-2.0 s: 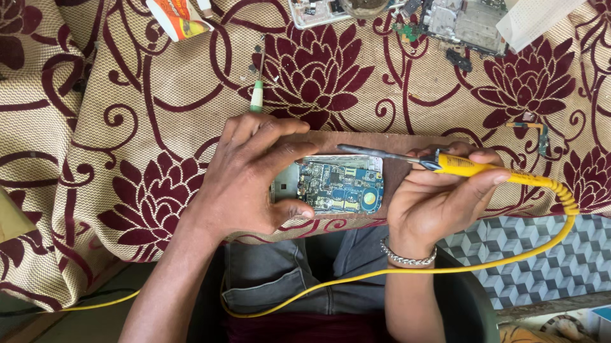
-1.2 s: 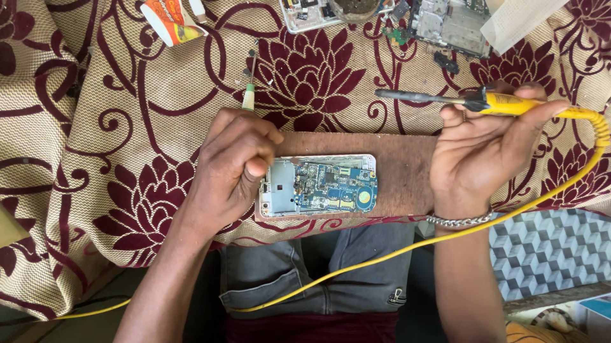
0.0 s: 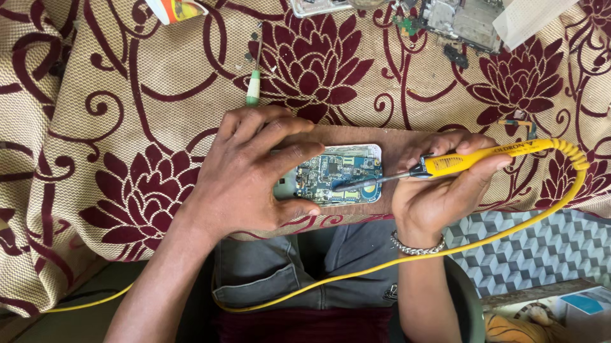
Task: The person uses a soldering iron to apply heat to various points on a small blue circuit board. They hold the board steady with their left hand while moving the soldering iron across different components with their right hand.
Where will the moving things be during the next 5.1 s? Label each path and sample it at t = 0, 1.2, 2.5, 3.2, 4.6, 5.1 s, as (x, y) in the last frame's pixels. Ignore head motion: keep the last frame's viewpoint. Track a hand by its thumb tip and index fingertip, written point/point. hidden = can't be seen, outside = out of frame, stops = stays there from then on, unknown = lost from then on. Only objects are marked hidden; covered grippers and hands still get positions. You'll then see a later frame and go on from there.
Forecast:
yellow soldering iron: (441, 166) (405, 203) (397, 205) (392, 207) (430, 213) (432, 216)
left hand: (315, 223)/(315, 153) (308, 215)/(313, 163) (310, 212)/(314, 158) (309, 213)/(314, 158) (307, 206)/(315, 157) (307, 207)/(313, 156)
right hand: (514, 165)/(458, 157) (452, 215)/(451, 184) (435, 209)/(447, 184) (427, 215)/(441, 182) (486, 229)/(483, 193) (465, 222)/(490, 219)

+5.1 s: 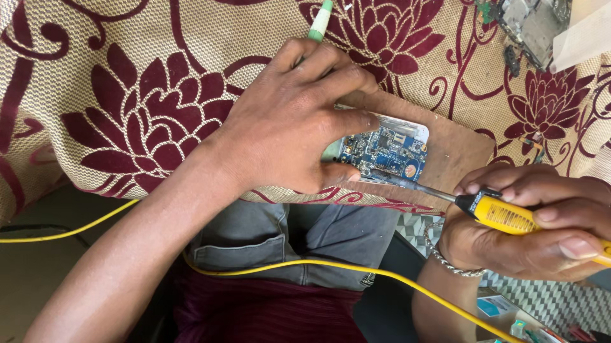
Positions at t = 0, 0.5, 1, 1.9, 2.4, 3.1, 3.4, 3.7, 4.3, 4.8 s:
yellow soldering iron: (502, 215) (507, 217) (500, 210) (502, 213) (504, 215) (521, 207) (520, 207) (517, 207) (525, 186) (541, 177)
right hand: (533, 227)/(593, 229) (524, 212)/(597, 243) (512, 196)/(582, 232) (530, 222)/(591, 203) (516, 195)/(589, 242) (526, 200)/(609, 233) (524, 195)/(608, 229) (527, 194)/(599, 231) outside/(558, 177) outside/(565, 168)

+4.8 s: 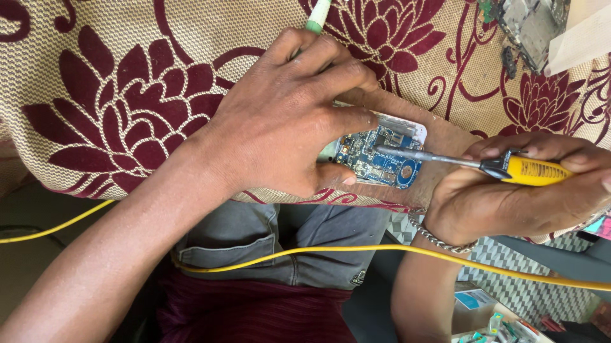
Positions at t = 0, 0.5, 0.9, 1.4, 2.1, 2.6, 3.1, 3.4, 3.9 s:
yellow soldering iron: (531, 171) (513, 158) (509, 154) (504, 154) (499, 172) (504, 168) (503, 172) (504, 168) (518, 146)
left hand: (339, 187)/(368, 127) (341, 190)/(398, 82) (339, 183)/(400, 81) (343, 184)/(399, 81) (338, 188)/(397, 82) stops
right hand: outside/(553, 161) (584, 179)/(539, 156) (578, 176)/(533, 153) (573, 179)/(527, 150) (576, 193)/(533, 171) (572, 196)/(540, 167) (586, 196)/(545, 174) (578, 191)/(539, 162) (608, 145)/(551, 137)

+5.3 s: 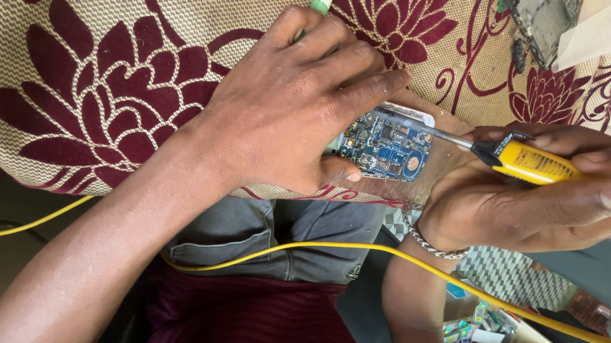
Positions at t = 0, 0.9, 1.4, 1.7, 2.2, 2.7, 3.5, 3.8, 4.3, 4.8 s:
left hand: (344, 182)/(395, 74) (344, 184)/(395, 78) (342, 178)/(393, 78) (343, 185)/(394, 80) (344, 185)/(394, 77) (346, 187)/(392, 78) (354, 188)/(394, 82) (373, 198)/(390, 81) (349, 190)/(391, 82) (343, 182)/(389, 80)
right hand: outside/(570, 157) outside/(558, 165) outside/(561, 149) outside/(566, 149) outside/(572, 153) outside/(567, 152) outside/(551, 160) outside/(552, 159) outside/(547, 146) (610, 181)/(540, 137)

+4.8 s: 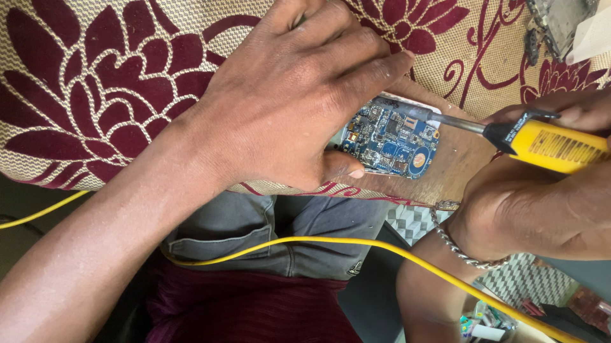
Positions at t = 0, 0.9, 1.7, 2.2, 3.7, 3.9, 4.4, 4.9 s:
yellow soldering iron: (550, 146) (559, 161) (546, 161) (563, 172) (551, 172) (553, 172) (550, 173) (553, 177)
left hand: (346, 177)/(395, 69) (363, 192)/(398, 64) (370, 190)/(401, 64) (357, 189)/(394, 67) (333, 105)/(382, 89) (340, 100)/(369, 88) (362, 97)/(372, 85) (357, 99)/(361, 91)
right hand: outside/(558, 131) outside/(558, 145) outside/(559, 147) outside/(571, 154) outside/(562, 150) outside/(555, 152) (610, 239)/(551, 148) outside/(562, 154)

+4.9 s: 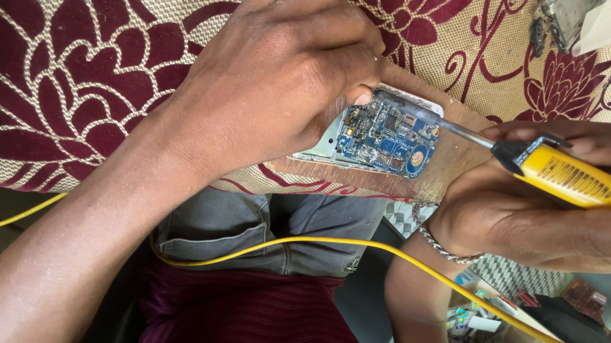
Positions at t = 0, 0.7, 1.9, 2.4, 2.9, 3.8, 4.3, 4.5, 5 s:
yellow soldering iron: (559, 171) (558, 170) (552, 170) (588, 185) (582, 179) (536, 154) (524, 163) (526, 159) (522, 152)
left hand: (349, 90)/(353, 82) (354, 92)/(353, 85) (350, 91)/(353, 88) (362, 103)/(374, 84) (357, 94)/(393, 80) (353, 126)/(400, 52) (324, 142)/(427, 47) (331, 140)/(431, 48) (331, 168)/(428, 56)
right hand: outside/(568, 147) outside/(571, 144) outside/(564, 149) outside/(580, 170) outside/(577, 168) (596, 175)/(545, 153) outside/(541, 153) outside/(540, 152) (610, 179)/(536, 146)

